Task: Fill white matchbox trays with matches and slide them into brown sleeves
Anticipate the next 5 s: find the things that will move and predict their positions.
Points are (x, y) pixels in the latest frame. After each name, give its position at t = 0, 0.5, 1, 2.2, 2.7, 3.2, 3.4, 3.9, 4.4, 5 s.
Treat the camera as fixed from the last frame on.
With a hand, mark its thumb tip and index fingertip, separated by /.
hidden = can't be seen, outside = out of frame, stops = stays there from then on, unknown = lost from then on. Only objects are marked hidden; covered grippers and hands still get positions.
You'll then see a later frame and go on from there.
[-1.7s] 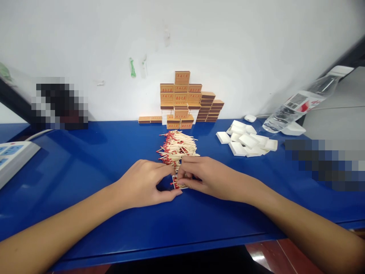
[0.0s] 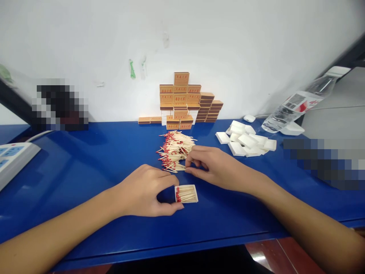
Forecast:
white matchbox tray: (186, 194) (186, 194) (185, 188) (186, 190) (185, 185) (183, 181) stops
small bunch of red-tipped matches: hidden hidden hidden hidden (192, 158) (182, 177) (183, 177) (183, 177) hidden hidden
left hand: (180, 202)/(176, 191) (180, 203)/(175, 191) (180, 197)/(174, 187) (180, 198)/(175, 188) (181, 195)/(175, 184) (179, 189)/(171, 180) stops
right hand: (187, 170)/(189, 171) (187, 170)/(190, 172) (198, 168)/(197, 169) (189, 160)/(193, 159) (196, 158)/(202, 162) (186, 178)/(192, 181) (188, 178)/(190, 177) (192, 179)/(197, 181) (191, 180)/(194, 182) (192, 178)/(192, 182)

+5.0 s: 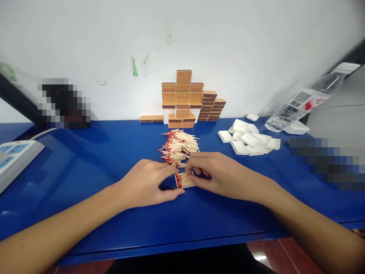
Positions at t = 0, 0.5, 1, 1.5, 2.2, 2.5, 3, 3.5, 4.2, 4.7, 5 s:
small bunch of red-tipped matches: hidden hidden hidden hidden (188, 163) (192, 165) (184, 179) (183, 181) hidden hidden hidden
left hand: (182, 189)/(176, 178) (182, 189)/(176, 179) (182, 190)/(173, 181) (181, 189)/(176, 179) (182, 196)/(179, 183) (179, 184)/(175, 174) (182, 187)/(177, 175) (182, 187)/(178, 178) (176, 179)/(179, 179) (179, 176)/(179, 176) (182, 178)/(186, 176)
right hand: (194, 176)/(194, 180) (191, 177)/(190, 180) (191, 179)/(187, 183) (192, 175)/(184, 178) (192, 164)/(198, 167) (196, 167)/(204, 169) (192, 177)/(195, 179) (192, 179)/(193, 180) (198, 162)/(199, 166) stops

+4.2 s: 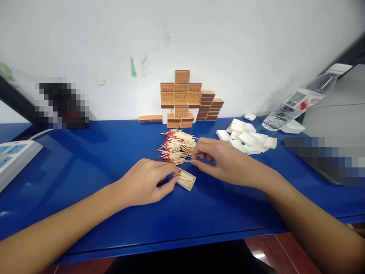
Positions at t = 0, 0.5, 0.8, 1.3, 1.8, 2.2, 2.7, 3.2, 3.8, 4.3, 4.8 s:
left hand: (175, 178)/(178, 177) (178, 174)/(178, 175) (181, 176)/(184, 175) (179, 182)/(181, 180) (179, 180)/(177, 182) (181, 184)/(179, 180) (183, 182)/(179, 170) (182, 182)/(178, 175) stops
right hand: (196, 161)/(197, 164) (195, 160)/(198, 163) (195, 160)/(199, 164) (197, 159)/(199, 163) (194, 166)/(197, 169) (195, 167)/(197, 170) (197, 177)/(194, 182) (191, 178)/(194, 181) (190, 174)/(189, 179) (187, 175)/(190, 177) (187, 173)/(190, 175)

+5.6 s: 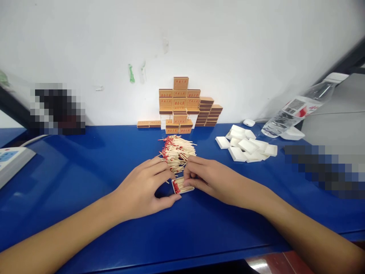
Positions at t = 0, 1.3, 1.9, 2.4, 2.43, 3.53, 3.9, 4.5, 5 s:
white matchbox tray: (182, 185) (180, 173) (170, 154) (169, 151) (169, 151) (165, 161) (164, 159) hidden hidden
brown matchbox sleeve: (217, 107) (217, 107) (220, 103) (186, 142) (186, 142) (175, 163) (173, 160) (142, 119) (152, 119)
left hand: (180, 194)/(176, 183) (176, 181)/(177, 167) (166, 163)/(165, 151) (164, 160)/(164, 146) (164, 160)/(164, 147) (170, 174)/(172, 153) (169, 171)/(171, 151) (140, 120)/(137, 116) (150, 123)/(146, 124)
right hand: (186, 180)/(190, 183) (218, 144)/(222, 145) (224, 100)/(226, 104) (189, 136)/(194, 146) (189, 135)/(193, 147) (177, 164)/(170, 160) (177, 174)/(169, 148) (189, 153)/(185, 151) (194, 149)/(192, 154)

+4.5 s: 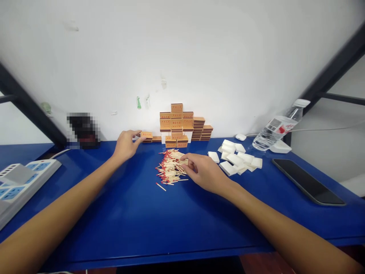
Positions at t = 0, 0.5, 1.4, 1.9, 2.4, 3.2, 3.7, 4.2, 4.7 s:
brown matchbox sleeve: (147, 136) (155, 135) stops
white matchbox tray: (213, 156) (213, 156) (213, 156) (211, 159) (175, 203) (172, 222) (167, 210) (172, 192) (173, 191)
small bunch of red-tipped matches: hidden hidden hidden hidden hidden (167, 189) (172, 187) (173, 193) (173, 194)
left hand: (145, 137)/(143, 133) (153, 138)/(150, 139) (146, 145)/(146, 146) (156, 164)/(160, 159) (171, 219)/(172, 197) (161, 234)/(160, 216) (161, 220)/(159, 206) (169, 200)/(166, 190) (171, 198)/(168, 187)
right hand: (184, 165)/(181, 163) (188, 162)/(187, 166) (209, 145)/(207, 149) (211, 162)/(213, 164) (185, 214)/(183, 216) (171, 187)/(174, 189) (175, 185)/(179, 186) (179, 190)/(181, 190) (182, 192)/(186, 194)

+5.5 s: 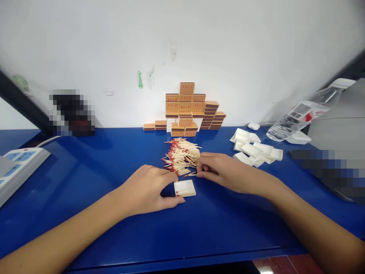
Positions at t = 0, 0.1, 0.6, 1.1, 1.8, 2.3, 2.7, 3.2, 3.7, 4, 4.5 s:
right hand: (198, 172)/(204, 176) (196, 175)/(202, 179) (193, 174)/(197, 176) (185, 174)/(188, 175) (198, 174)/(202, 176) (189, 189)/(192, 190) (192, 189)/(196, 193) (194, 176)/(198, 178) (192, 183)/(196, 185) (193, 169)/(189, 168) (188, 168)/(188, 171)

